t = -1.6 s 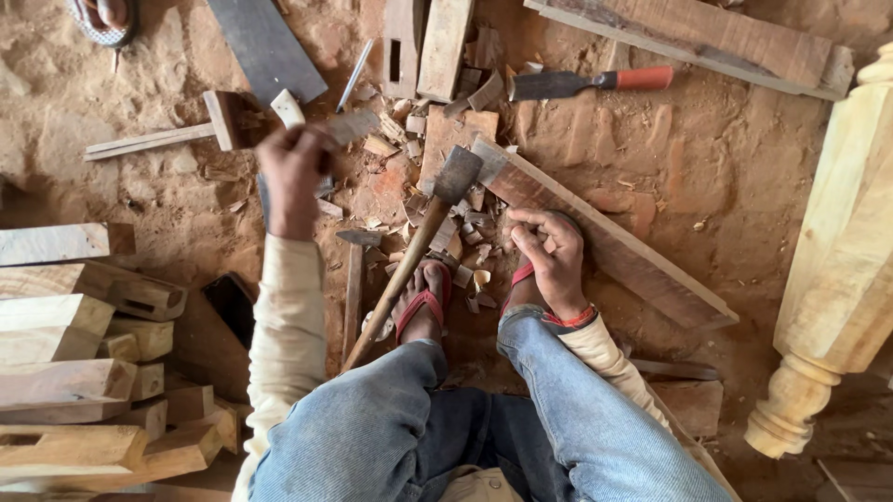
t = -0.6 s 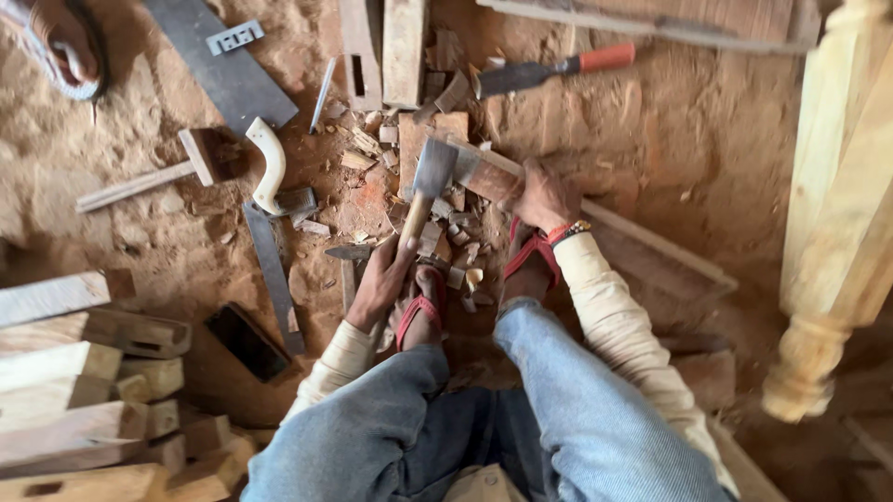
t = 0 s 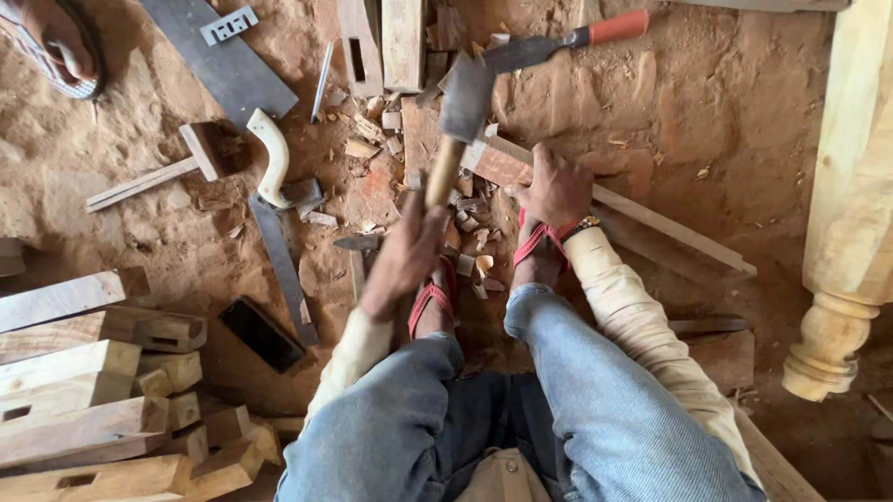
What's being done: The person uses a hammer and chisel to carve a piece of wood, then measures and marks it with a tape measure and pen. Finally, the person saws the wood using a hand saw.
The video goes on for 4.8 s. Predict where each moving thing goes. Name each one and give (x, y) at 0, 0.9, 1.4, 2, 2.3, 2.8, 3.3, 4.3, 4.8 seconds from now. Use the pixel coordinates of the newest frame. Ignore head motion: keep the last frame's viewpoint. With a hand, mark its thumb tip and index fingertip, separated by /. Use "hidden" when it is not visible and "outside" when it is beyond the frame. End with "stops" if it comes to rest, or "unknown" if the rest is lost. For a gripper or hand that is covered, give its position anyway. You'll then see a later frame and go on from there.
adze hammer with wooden handle: (449, 153) (427, 139) (425, 142) (447, 155) (452, 149) (451, 147) (447, 156) (454, 164) (456, 177)
left hand: (437, 210)/(445, 205) (416, 211)/(423, 198) (411, 221)/(417, 199) (445, 211)/(443, 190) (441, 214)/(446, 193) (442, 207)/(446, 196) (440, 213)/(445, 200) (453, 197)/(449, 193) (452, 205)/(452, 197)

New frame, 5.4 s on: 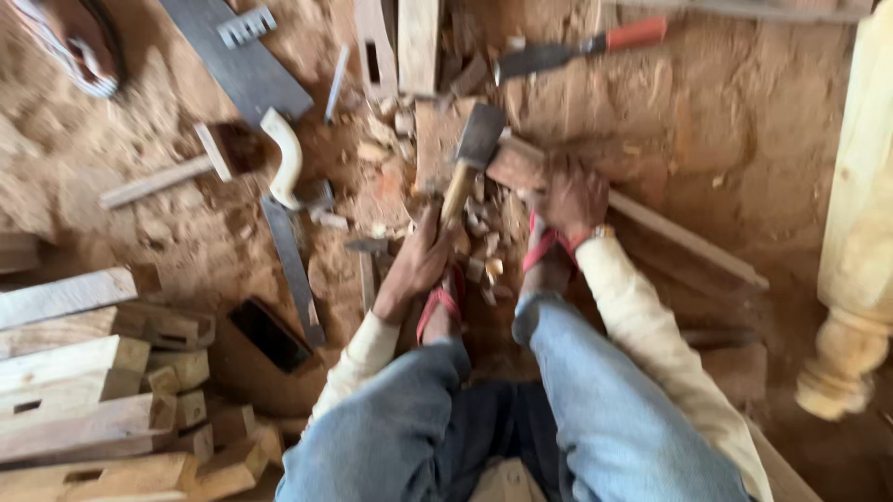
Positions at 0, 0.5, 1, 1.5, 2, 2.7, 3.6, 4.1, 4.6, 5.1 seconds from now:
adze hammer with wooden handle: (463, 179) (466, 156) (463, 132) (462, 127) (456, 129) (468, 143) (453, 125) (455, 167) (471, 179) (474, 156)
left hand: (456, 208)/(455, 200) (448, 205)/(453, 202) (447, 199)/(448, 191) (439, 202)/(445, 195) (441, 204)/(442, 191) (456, 205)/(458, 198) (437, 201)/(443, 189) (449, 210)/(452, 210) (465, 209)/(461, 203) (457, 206)/(456, 193)

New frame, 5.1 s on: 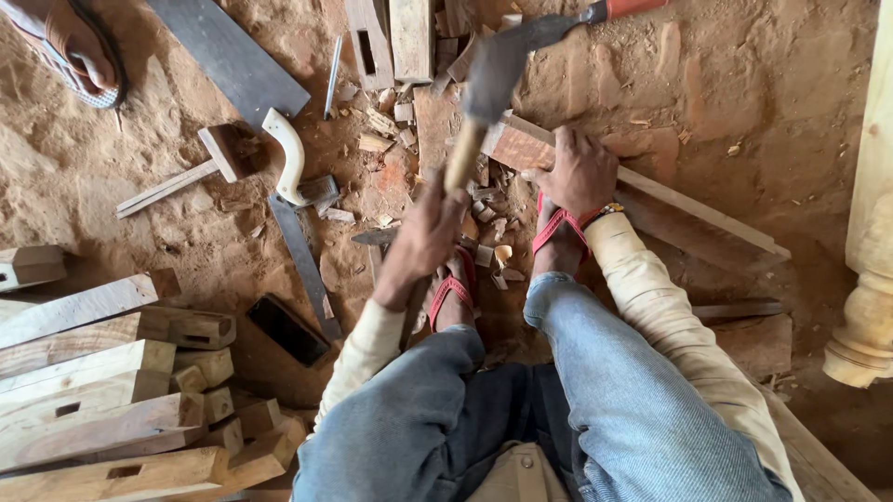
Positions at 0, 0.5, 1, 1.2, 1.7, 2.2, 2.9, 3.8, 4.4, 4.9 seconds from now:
adze hammer with wooden handle: (469, 139) (459, 116) (439, 121) (450, 116) (432, 103) (445, 139) (434, 175) (428, 202) (442, 198) (447, 200)
reddish-brown wooden plank with tenon end: (631, 192) (626, 191) (625, 192) (625, 190) (626, 190) (626, 192) (632, 191) (627, 171) (633, 118) (627, 139)
left hand: (455, 193)/(455, 179) (445, 188)/(450, 176) (425, 188)/(435, 183) (429, 196)/(436, 193) (413, 190)/(420, 175) (439, 192)/(439, 181) (430, 223)/(427, 220) (443, 229)/(427, 221) (451, 228)/(435, 213) (455, 231)/(437, 218)
right hand: (524, 175)/(559, 142) (524, 176)/(559, 142) (525, 175)/(557, 141) (524, 173)/(559, 139) (522, 173)/(557, 140) (528, 167)/(554, 133) (551, 156)/(557, 143) (518, 168)/(538, 95) (648, 84)/(621, 79) (593, 129)/(619, 114)

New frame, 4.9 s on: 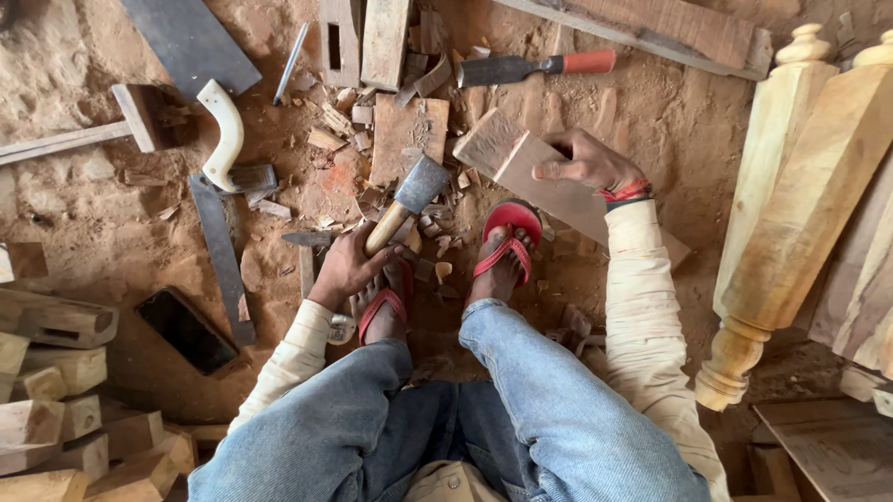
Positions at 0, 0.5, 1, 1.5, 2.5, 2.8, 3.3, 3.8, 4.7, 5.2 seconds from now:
adze hammer with wooden handle: (393, 219) (392, 222) (387, 219) (267, 213) (254, 131) (296, 164) (326, 182) (341, 187) (257, 155) (100, 188)
reddish-brown wooden plank with tenon end: (569, 191) (563, 195) (553, 209) (532, 201) stops
chisel with orange handle: (539, 66) (539, 66) (539, 66) (539, 66) (543, 71) (430, 119) (450, 122) (442, 128) (396, 169) (421, 155)
left hand: (399, 250)/(381, 235) (399, 252)/(382, 239) (396, 256)/(381, 245) (321, 248)/(280, 224) (316, 150)/(280, 104) (353, 201)/(312, 165) (377, 218)/(351, 171) (387, 224)/(371, 177) (330, 166)/(312, 131) (291, 171)/(253, 124)
right hand: (536, 177)/(557, 168) (534, 155)/(528, 163) (482, 163)/(484, 158) (524, 100)/(532, 79) outside (434, 114)/(449, 80) (461, 90)/(483, 78) (420, 115)/(436, 111) (371, 167)/(383, 161) (389, 158)/(400, 151)

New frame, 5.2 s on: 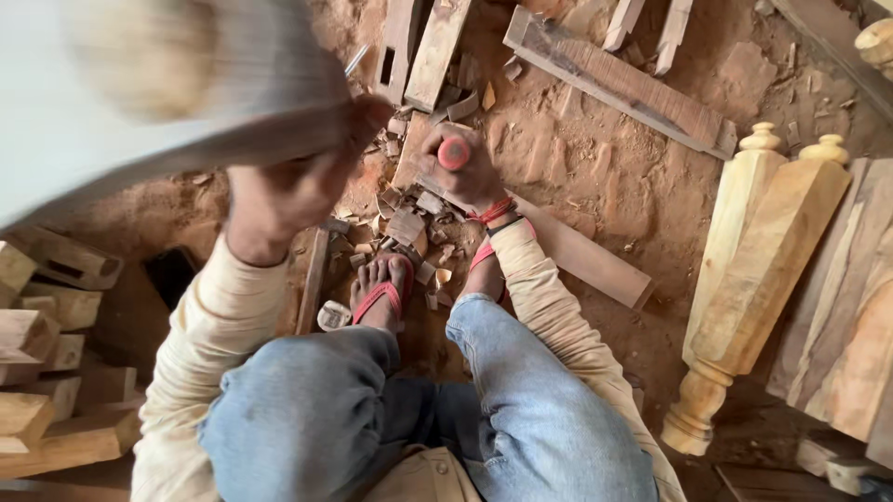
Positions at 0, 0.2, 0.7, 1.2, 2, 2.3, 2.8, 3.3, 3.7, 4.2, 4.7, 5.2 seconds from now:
adze hammer with wooden handle: (209, 112) (378, 164) (337, 150) (134, 195) (381, 250) (406, 262) (405, 265) (401, 266) (403, 227) (422, 174) (434, 174) (434, 173)
chisel with orange handle: (452, 156) (456, 146) (468, 120) (450, 140) (557, 134) (590, 169) (596, 149) stops
left hand: (356, 134)/(335, 93) (382, 183)/(371, 151) (385, 195)/(373, 172) (329, 182)/(317, 184) (390, 283)/(377, 261) (408, 294)/(399, 263) (411, 291)/(395, 262) (390, 305)/(370, 277) (393, 265)/(384, 248) (421, 202)/(419, 212) (433, 200)/(426, 204) (431, 199)/(428, 208)
right hand: (419, 162)/(429, 159) (414, 168)/(415, 146) (435, 116)/(447, 123) (417, 140)/(435, 142) (651, 128)/(618, 134) (677, 185)/(643, 179) (537, 170)/(547, 160) (481, 209)/(509, 183) (473, 208)/(498, 179) (476, 208)/(504, 191) (473, 205)/(496, 188) (477, 204)/(496, 189)

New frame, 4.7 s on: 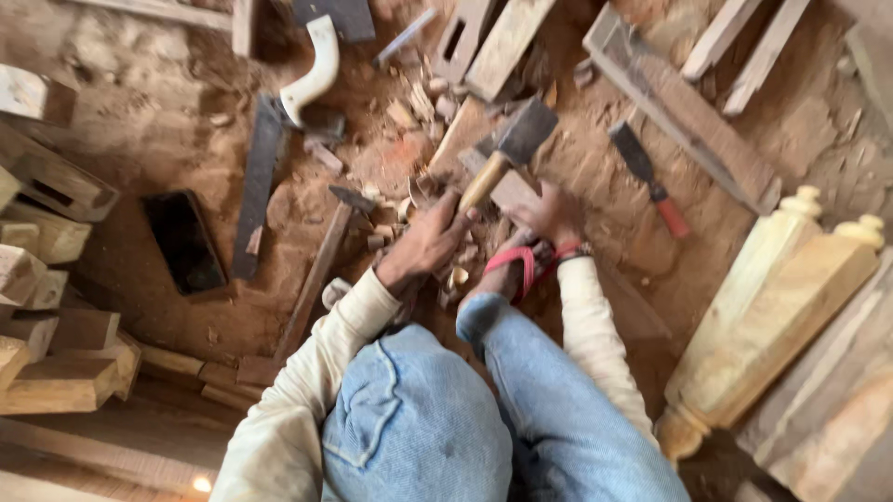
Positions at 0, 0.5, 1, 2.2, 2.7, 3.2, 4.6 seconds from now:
adze hammer with wooden handle: (487, 176) (487, 175) (487, 175) (475, 180) (490, 168) (503, 142) (478, 162)
left hand: (481, 204)/(469, 204) (480, 203)/(471, 208) (473, 207)/(459, 211) (467, 204)/(466, 200) (477, 196)/(469, 208) (480, 191)/(465, 198) (463, 192)/(467, 175)

